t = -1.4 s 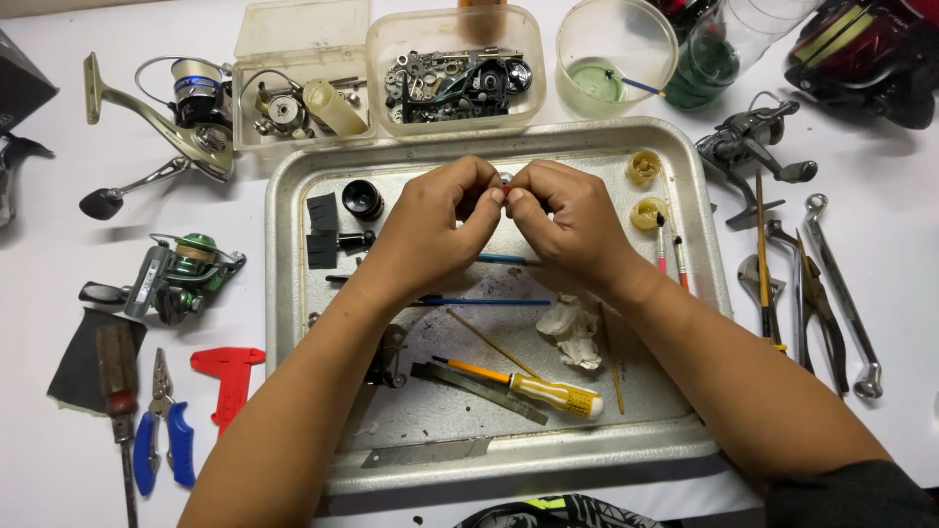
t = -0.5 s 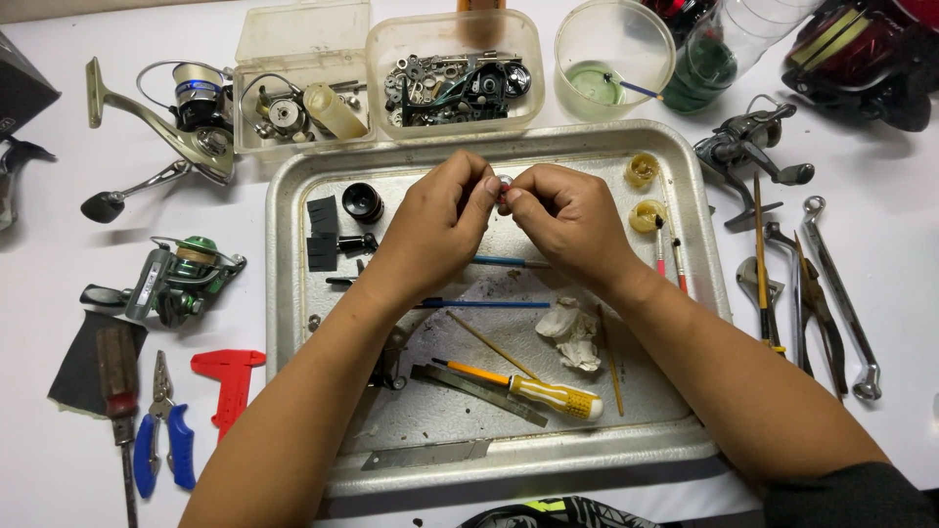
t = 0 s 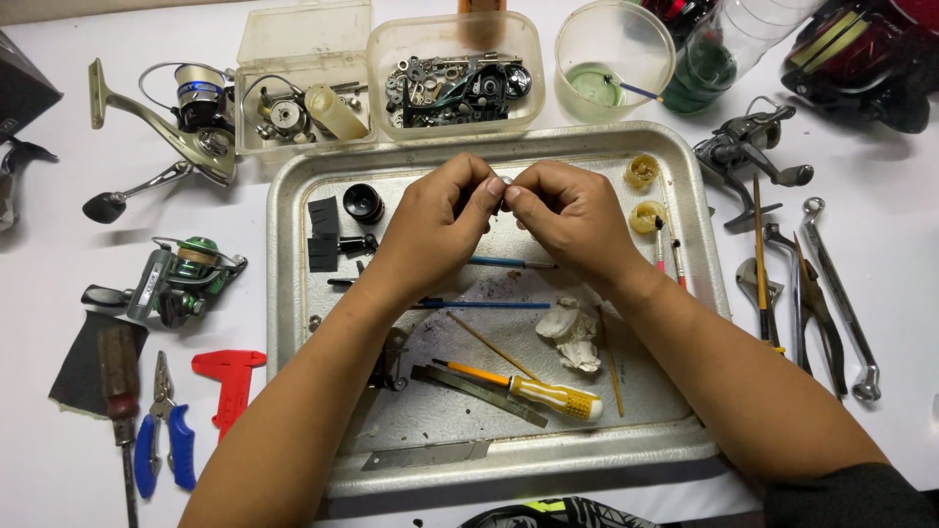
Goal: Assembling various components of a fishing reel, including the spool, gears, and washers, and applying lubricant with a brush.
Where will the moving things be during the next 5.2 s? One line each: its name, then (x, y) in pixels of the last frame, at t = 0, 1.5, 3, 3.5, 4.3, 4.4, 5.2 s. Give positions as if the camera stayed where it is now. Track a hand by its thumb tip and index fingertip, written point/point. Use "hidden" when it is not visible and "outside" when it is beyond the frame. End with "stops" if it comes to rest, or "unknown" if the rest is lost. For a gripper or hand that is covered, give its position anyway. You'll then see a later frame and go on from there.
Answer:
small red washer: (506, 185) (508, 188) (505, 188) (505, 188) (505, 190) (504, 190) (517, 206)
left hand: (494, 181)/(498, 196) (503, 188)/(503, 193) (492, 196)/(499, 199) (494, 185)/(497, 198) (496, 189)/(499, 200) (496, 189)/(499, 199) (451, 161)/(458, 162)
right hand: (510, 189)/(508, 208) (511, 190)/(509, 204) (514, 186)/(505, 211) (509, 188)/(505, 209) (507, 195)/(506, 219) (505, 197)/(506, 219) (526, 205)/(535, 225)

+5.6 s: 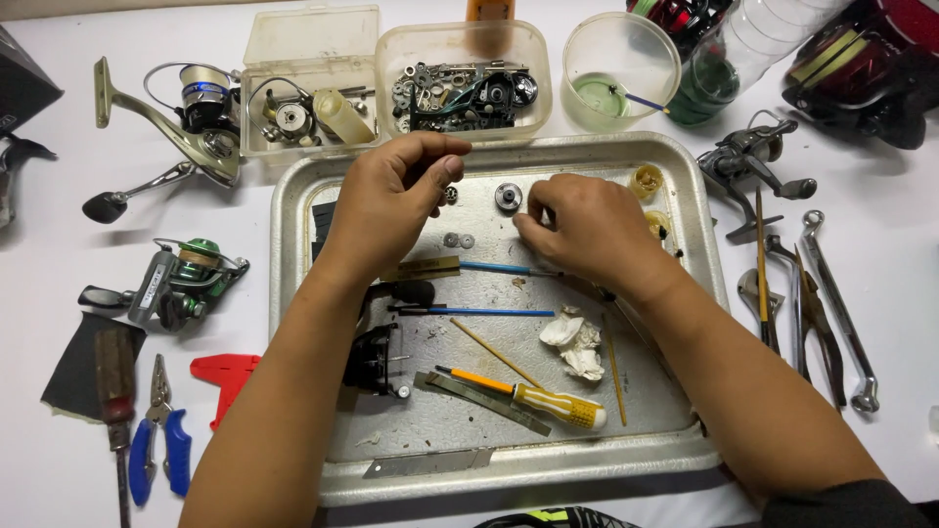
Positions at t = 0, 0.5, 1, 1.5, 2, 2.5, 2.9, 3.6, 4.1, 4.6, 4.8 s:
grey metal washer: (467, 241) (501, 208) (537, 174) (515, 189) (511, 201) (510, 195) (515, 202) (510, 199) (518, 211) stops
left hand: (455, 158)/(465, 145) (441, 145)/(451, 129) (455, 156)/(457, 135) (494, 187)/(498, 174) (505, 201)/(509, 173) (505, 195)/(504, 196) (506, 203)/(507, 204) (495, 191)/(501, 198) (507, 211)/(515, 216) (508, 209)/(514, 220) (504, 209)/(511, 225)
right hand: (525, 216)/(542, 223) (478, 249)/(474, 236) (543, 168)/(536, 158) (521, 196)/(515, 169) (517, 210)/(525, 160) (518, 193)/(509, 197) (522, 201)/(519, 211) (516, 195)/(505, 213) (524, 211)/(525, 235) (527, 212)/(524, 235) (521, 218)/(520, 241)

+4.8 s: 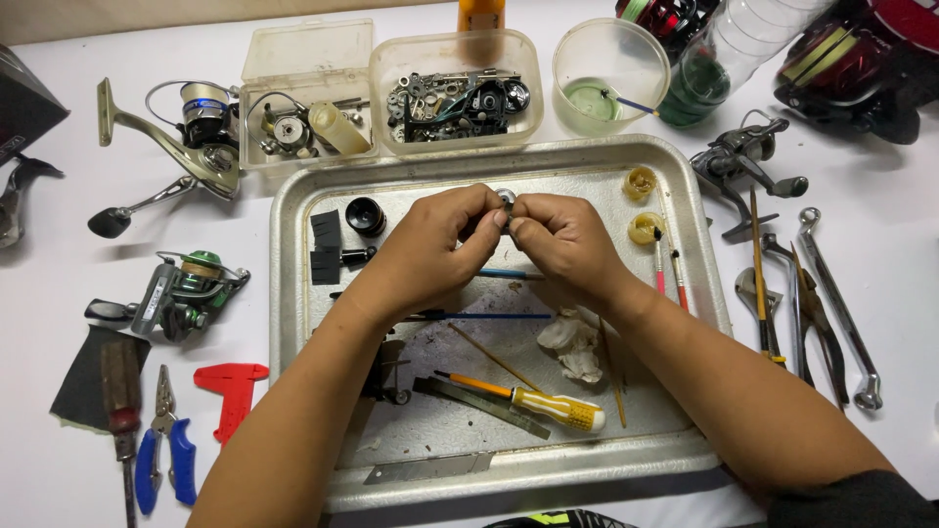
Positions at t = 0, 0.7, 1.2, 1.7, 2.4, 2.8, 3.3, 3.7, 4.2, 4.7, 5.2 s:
small dark strip of sandpaper: (506, 207) (510, 199) (510, 198) (511, 193) (499, 188) (504, 194) stops
left hand: (496, 214)/(503, 230) (499, 205)/(504, 228) (497, 201)/(497, 227) (497, 196)/(497, 221) (489, 188)/(494, 200) (493, 199)/(500, 215) stops
right hand: (514, 223)/(514, 246) (509, 221)/(514, 248) (506, 222)/(513, 250) (503, 221)/(508, 251) (508, 201)/(497, 220) (508, 211)/(505, 235) (506, 219)/(509, 247) (510, 212)/(508, 240) stops

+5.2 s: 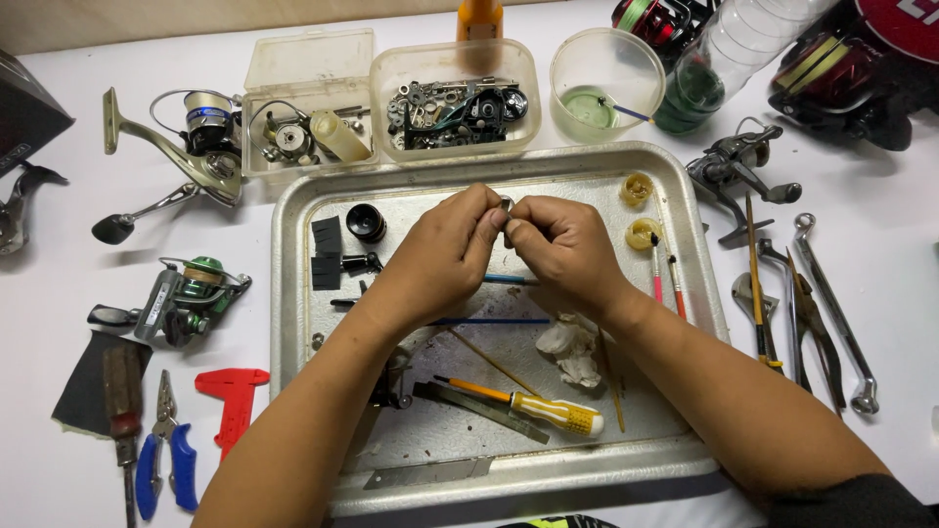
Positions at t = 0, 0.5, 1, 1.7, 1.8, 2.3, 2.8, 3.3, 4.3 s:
small dark strip of sandpaper: (505, 202) (507, 202) (504, 202) (502, 203) (504, 201) (506, 202) (507, 206) (486, 185) (500, 194)
left hand: (498, 207)/(500, 225) (500, 208)/(501, 227) (496, 207)/(500, 229) (496, 206)/(500, 223) (495, 204)/(499, 225) (498, 206)/(500, 227) (500, 208)/(506, 224) (480, 188)/(486, 209) (494, 200)/(494, 216)
right hand: (510, 221)/(512, 245) (508, 224)/(510, 249) (505, 227)/(512, 253) (509, 220)/(511, 246) (505, 223)/(509, 250) (509, 222)/(511, 249) (515, 216)/(514, 242) (526, 204)/(514, 225) (504, 214)/(503, 229)

